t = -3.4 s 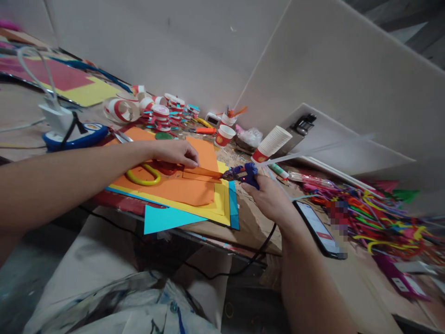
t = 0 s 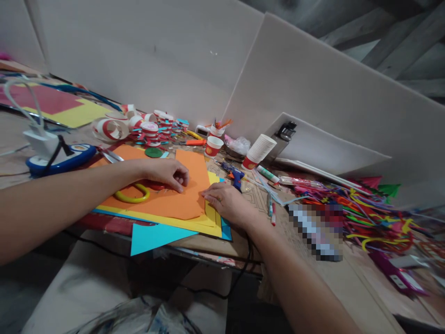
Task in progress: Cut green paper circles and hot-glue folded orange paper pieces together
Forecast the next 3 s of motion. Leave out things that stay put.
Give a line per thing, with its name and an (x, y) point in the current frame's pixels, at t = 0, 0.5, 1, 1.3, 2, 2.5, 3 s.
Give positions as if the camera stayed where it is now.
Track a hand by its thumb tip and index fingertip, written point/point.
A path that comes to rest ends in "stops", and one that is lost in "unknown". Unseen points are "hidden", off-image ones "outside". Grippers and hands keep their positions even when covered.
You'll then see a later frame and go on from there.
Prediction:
left hand: (182, 193)/(183, 187) (184, 186)/(182, 184) (175, 193)/(181, 185) (182, 189)/(182, 186) (185, 183)/(184, 181) (187, 188)/(194, 178) (188, 189)/(195, 181)
right hand: (204, 196)/(199, 198) (212, 185)/(205, 181) (207, 194)/(200, 192) (201, 195)/(194, 186) (208, 189)/(202, 183) (203, 194)/(199, 185) (205, 190)/(200, 186)

